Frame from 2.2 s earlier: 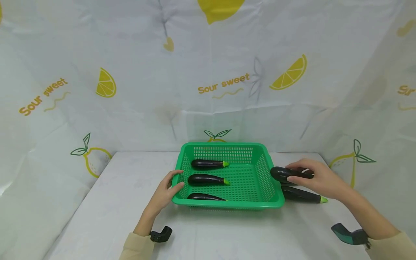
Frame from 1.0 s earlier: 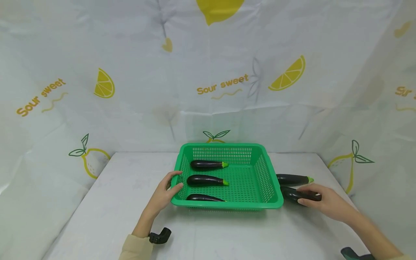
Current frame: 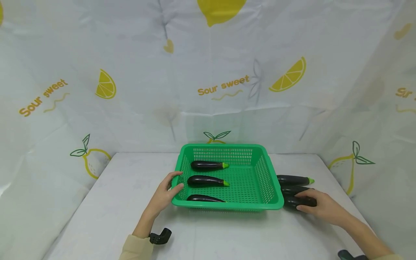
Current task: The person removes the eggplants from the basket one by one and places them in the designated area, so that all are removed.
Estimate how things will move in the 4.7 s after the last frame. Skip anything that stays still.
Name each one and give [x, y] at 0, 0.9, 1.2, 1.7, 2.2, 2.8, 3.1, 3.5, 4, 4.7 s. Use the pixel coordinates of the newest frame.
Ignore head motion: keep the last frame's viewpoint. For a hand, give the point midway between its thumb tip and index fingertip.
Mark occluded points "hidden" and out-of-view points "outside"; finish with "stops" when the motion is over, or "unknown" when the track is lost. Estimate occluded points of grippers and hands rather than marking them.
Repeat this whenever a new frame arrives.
right hand: [301, 204] [304, 199] [302, 191] [291, 183] [281, 182] [276, 182] stops

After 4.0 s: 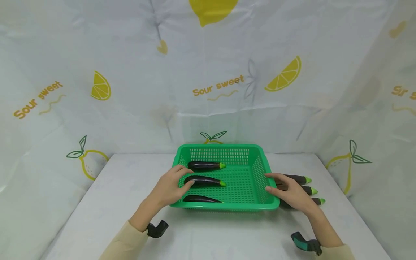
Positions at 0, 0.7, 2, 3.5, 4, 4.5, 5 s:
dark purple eggplant: [202, 199] [202, 199] [206, 191] [204, 183] [196, 179] [180, 177] [163, 168]
left hand: [198, 180] [211, 190] [215, 192] [211, 184] [203, 180] [187, 178] [168, 170]

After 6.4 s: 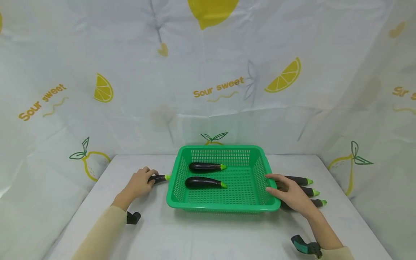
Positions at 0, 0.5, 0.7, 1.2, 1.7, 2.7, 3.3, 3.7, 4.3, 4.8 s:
left hand: [159, 178] [161, 179] [162, 179] [163, 174] [170, 168] [201, 162] [218, 165] [221, 164] [223, 174] [223, 179]

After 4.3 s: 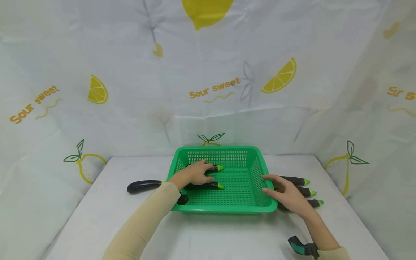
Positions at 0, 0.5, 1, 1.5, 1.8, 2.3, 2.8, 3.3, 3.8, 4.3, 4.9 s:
dark purple eggplant: [203, 184] [203, 184] [203, 185] [202, 181] [201, 180] [202, 176] [203, 170] [201, 166] [194, 165] [180, 166] [163, 167]
left hand: [220, 175] [220, 180] [221, 184] [219, 181] [218, 181] [219, 177] [221, 171] [218, 166] [210, 165] [195, 166] [175, 166]

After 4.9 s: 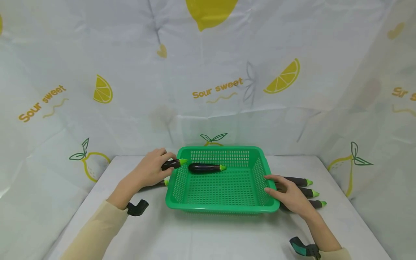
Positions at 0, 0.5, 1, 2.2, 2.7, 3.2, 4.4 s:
dark purple eggplant: [166, 166] [153, 169] [148, 175] [147, 192] stops
left hand: [178, 165] [165, 168] [161, 175] [163, 192] [163, 191] [164, 188] [177, 174]

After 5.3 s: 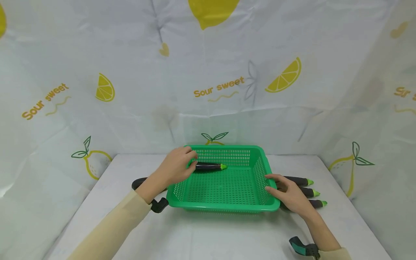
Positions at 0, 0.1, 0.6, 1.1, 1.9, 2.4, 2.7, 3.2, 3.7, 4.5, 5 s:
left hand: [201, 162] [203, 161] [212, 157] [217, 155] [221, 159] [221, 164] [221, 166] [220, 172] [223, 169] [222, 165] [217, 168]

